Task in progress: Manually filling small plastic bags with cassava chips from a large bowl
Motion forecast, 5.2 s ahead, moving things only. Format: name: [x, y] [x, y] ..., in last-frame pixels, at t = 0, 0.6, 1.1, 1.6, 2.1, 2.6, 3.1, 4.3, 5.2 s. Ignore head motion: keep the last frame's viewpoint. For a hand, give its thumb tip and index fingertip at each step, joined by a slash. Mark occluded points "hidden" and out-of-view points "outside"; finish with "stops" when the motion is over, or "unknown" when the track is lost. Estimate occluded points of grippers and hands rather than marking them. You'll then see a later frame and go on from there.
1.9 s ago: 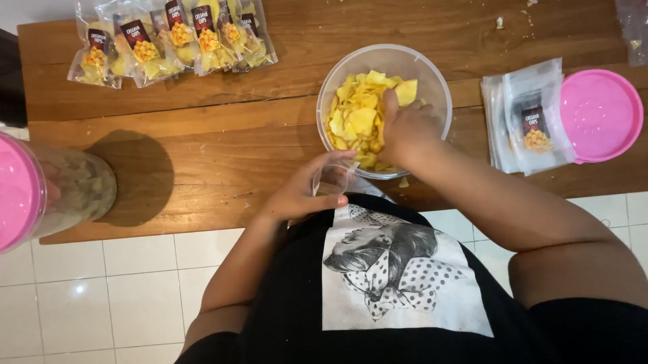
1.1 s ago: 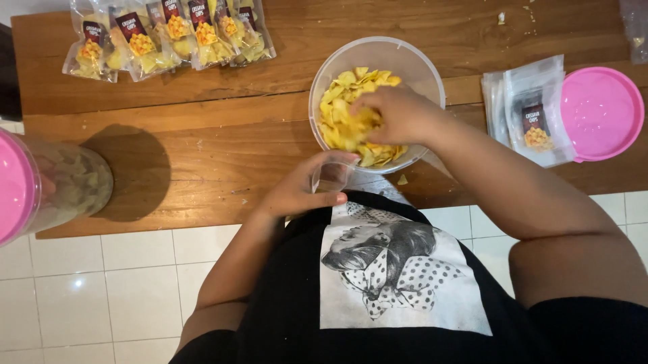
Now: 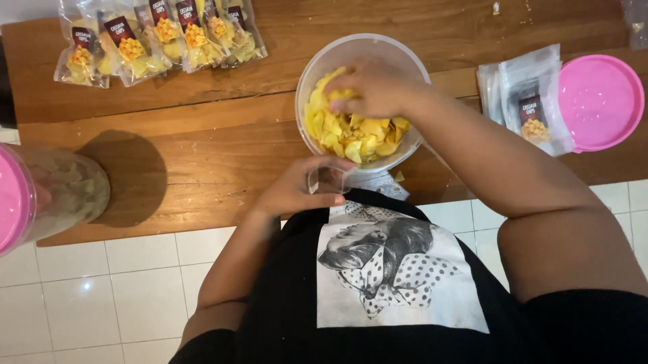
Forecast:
clear cassava chips pouch: [327, 182] [315, 182] [273, 194] [279, 191] [271, 192] [269, 182] [273, 182] [288, 189] [302, 196]
left hand: [343, 200]/[353, 171] [328, 210]/[339, 173] [285, 205]/[306, 152] [297, 218]/[308, 162] [285, 216]/[302, 168] [280, 207]/[301, 162] [282, 204]/[306, 161] [302, 215]/[318, 171] [321, 213]/[331, 168]
right hand: [329, 107]/[322, 95] [383, 134]/[376, 114] [349, 104]/[349, 98] [308, 144]/[304, 144] [343, 128]/[342, 118] [355, 115]/[361, 88] [367, 132]/[363, 109] [296, 183]/[295, 176] [350, 131]/[340, 114]

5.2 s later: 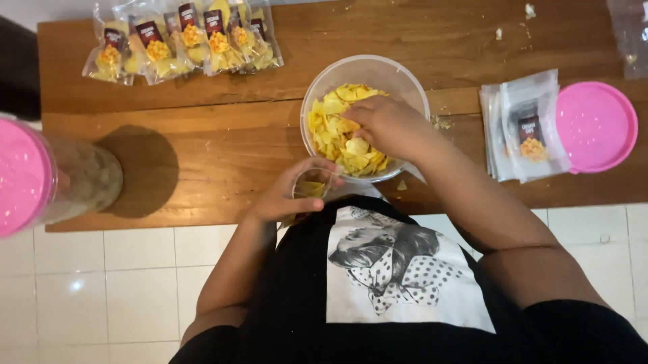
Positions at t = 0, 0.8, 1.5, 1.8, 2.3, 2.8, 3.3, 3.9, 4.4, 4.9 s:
clear cassava chips pouch: [308, 190] [331, 223] [360, 155] [348, 148] [371, 146] [362, 142] [376, 145] [382, 145] [383, 143] [381, 138]
left hand: [325, 207]/[336, 166] [333, 224]/[342, 176] [387, 163]/[379, 104] [369, 143]/[366, 86] [364, 101]/[363, 91] [347, 95]/[347, 95] [369, 115]/[370, 97] [371, 110]/[368, 101] [369, 104]/[366, 100] [364, 100]/[362, 98]
right hand: [356, 134]/[348, 118] [370, 127]/[366, 106] [360, 125]/[356, 75] [348, 112]/[338, 99] [378, 104]/[393, 90] [374, 91]/[399, 88] [384, 137]/[380, 116] [388, 135]/[389, 113] [381, 101]/[382, 96] [378, 101]/[384, 89]

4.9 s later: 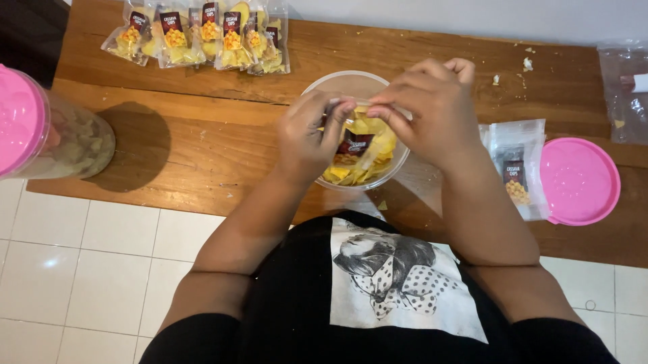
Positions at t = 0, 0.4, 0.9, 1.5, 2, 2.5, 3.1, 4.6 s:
clear cassava chips pouch: [357, 142] [356, 139] [363, 148] [337, 134] [191, 51] [194, 11] [179, 12] [179, 12]
clear cassava chips pouch: [516, 170] [516, 170] [516, 170] [516, 170] [516, 170] [516, 170] [516, 170] [493, 153]
left hand: [349, 105]/[349, 104] [348, 99]/[346, 100] [368, 113]/[360, 118] [319, 168]/[319, 122] [196, 86]/[180, 54] [196, 48]/[187, 37] [220, 82]/[211, 56] [369, 161]/[370, 150]
right hand: [365, 112]/[372, 102] [383, 107]/[392, 106] [371, 108]/[388, 114] [435, 81]/[417, 104] [207, 84]/[217, 52] [204, 36]/[213, 32] [240, 122]/[239, 107] [472, 160]/[530, 153]

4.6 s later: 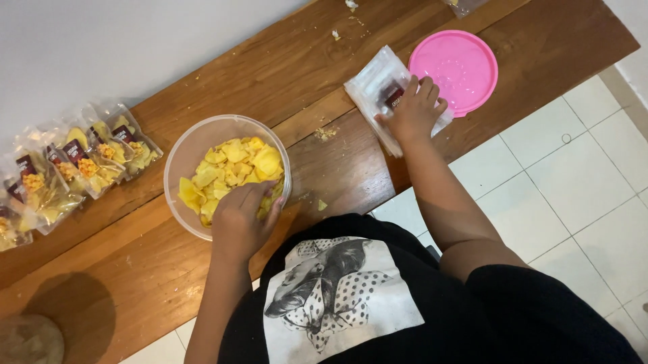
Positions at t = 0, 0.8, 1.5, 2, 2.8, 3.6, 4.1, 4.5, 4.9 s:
clear cassava chips pouch: [393, 96] [391, 95] [329, 123] [271, 222] [228, 243] [195, 228] [187, 220] [163, 222] [202, 186]
left hand: [279, 197]/[272, 187] [282, 196]/[275, 185] [284, 200]/[277, 185] [275, 304]/[209, 180] [216, 285]/[150, 234] [209, 264]/[189, 225] [184, 240]/[146, 210] [150, 255]/[150, 207] [155, 214]/[126, 191]
right hand: [377, 118]/[416, 80] [377, 106]/[416, 71] [349, 130]/[346, 130] [283, 214]/[270, 182] [233, 257]/[219, 238] [217, 249]/[232, 256] [193, 224]/[208, 215] [173, 265]/[184, 250] [175, 216]/[175, 218]

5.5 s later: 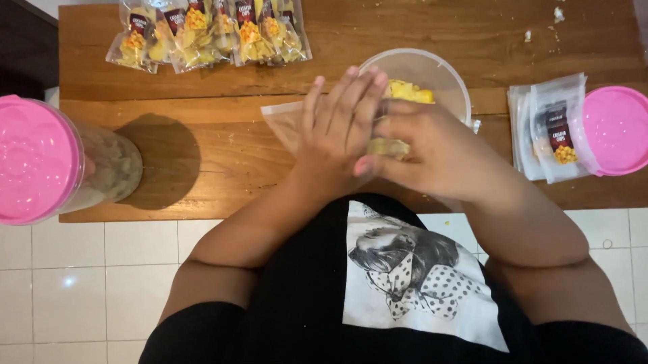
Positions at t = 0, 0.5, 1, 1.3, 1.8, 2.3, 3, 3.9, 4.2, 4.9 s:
clear cassava chips pouch: [329, 131] [338, 143] [340, 142] [339, 140] [325, 140] [327, 141] [335, 139] stops
handful of cassava chips: hidden hidden hidden hidden hidden hidden hidden hidden [379, 120] [408, 93]
left hand: [375, 153]/[380, 82] [368, 158]/[351, 106] [369, 156]/[352, 108] [367, 154]/[348, 105] [368, 158]/[341, 91] [373, 159]/[345, 97] [387, 146]/[352, 92] [359, 143]/[326, 92] [359, 143]/[327, 92] [372, 145]/[352, 91]
right hand: [356, 171]/[374, 160] [367, 162]/[362, 103] [364, 161]/[362, 118] [370, 141]/[354, 110] [395, 127]/[396, 108] [402, 113]/[401, 101] [381, 123]/[384, 97] [387, 161]/[367, 123] [385, 142]/[382, 127] [401, 101]/[411, 84]

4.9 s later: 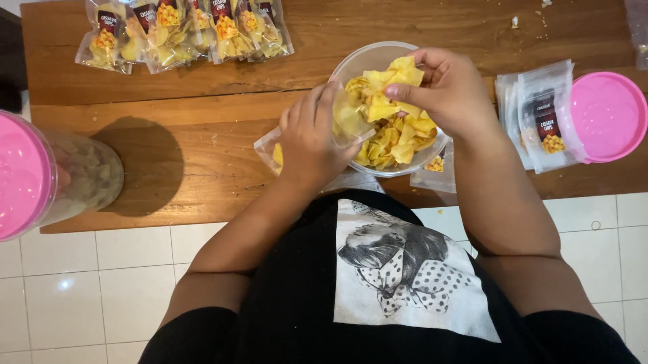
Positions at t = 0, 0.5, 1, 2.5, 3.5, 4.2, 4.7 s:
clear cassava chips pouch: [316, 131] [323, 132] [327, 130] [312, 155] [344, 150] [338, 145] [339, 145]
clear cassava chips pouch: [434, 165] [434, 165] [434, 165] [444, 140] [552, 101] [541, 111] [541, 111]
left hand: [359, 139]/[334, 85] [369, 139]/[345, 83] [372, 142]/[351, 83] [339, 168]/[306, 121] [352, 142]/[325, 104] [353, 146]/[327, 107] [359, 158]/[321, 110]
right hand: [385, 93]/[395, 75] [382, 104]/[387, 88] [388, 108]/[386, 84] [427, 155]/[457, 144] [492, 123]/[558, 82] [443, 152]/[442, 143] [453, 96]/[457, 94]

